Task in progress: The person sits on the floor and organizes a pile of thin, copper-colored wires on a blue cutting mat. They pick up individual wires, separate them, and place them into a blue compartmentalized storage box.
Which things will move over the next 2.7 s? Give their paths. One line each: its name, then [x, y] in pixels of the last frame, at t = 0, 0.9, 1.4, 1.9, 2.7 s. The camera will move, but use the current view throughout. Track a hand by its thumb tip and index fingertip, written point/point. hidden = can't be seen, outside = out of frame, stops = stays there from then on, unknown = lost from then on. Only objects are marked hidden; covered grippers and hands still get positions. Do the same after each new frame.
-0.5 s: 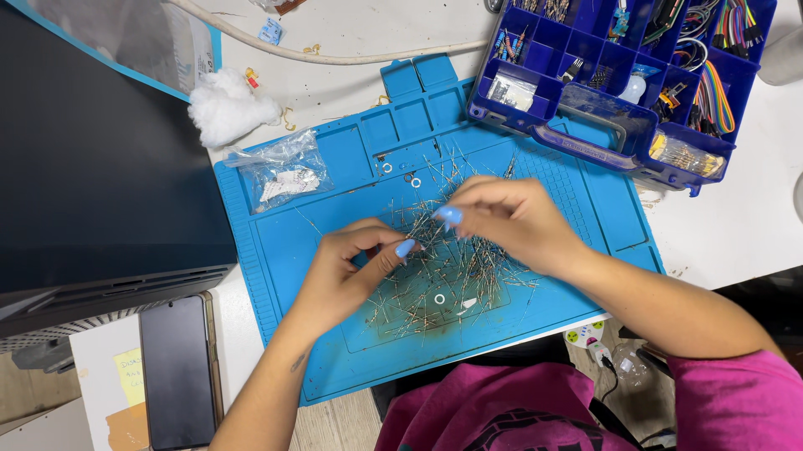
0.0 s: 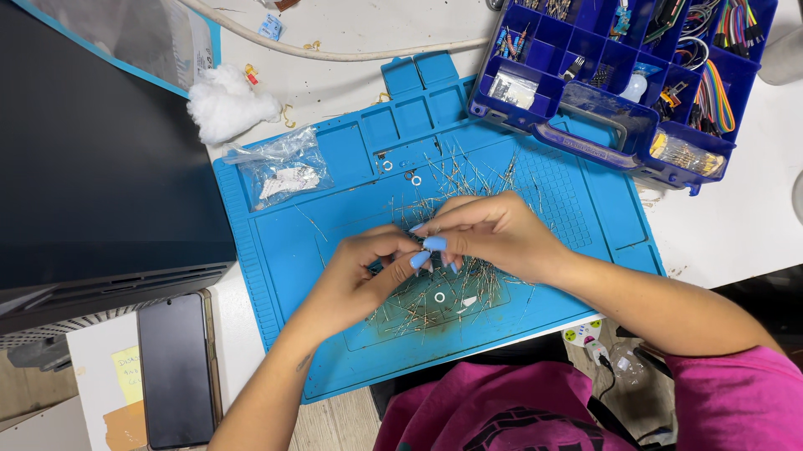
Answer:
small bunch of thin wires: [423, 244] [453, 233] [430, 230] [422, 240] [438, 249]
left hand: [424, 260]/[430, 268] [385, 250]/[390, 237] [382, 251]/[386, 251] [422, 247]/[420, 242] [391, 245]/[395, 239]
right hand: [433, 243]/[420, 236] [438, 236]/[433, 237] [444, 236]/[434, 227] [429, 247]/[422, 234] [429, 248]/[422, 254]

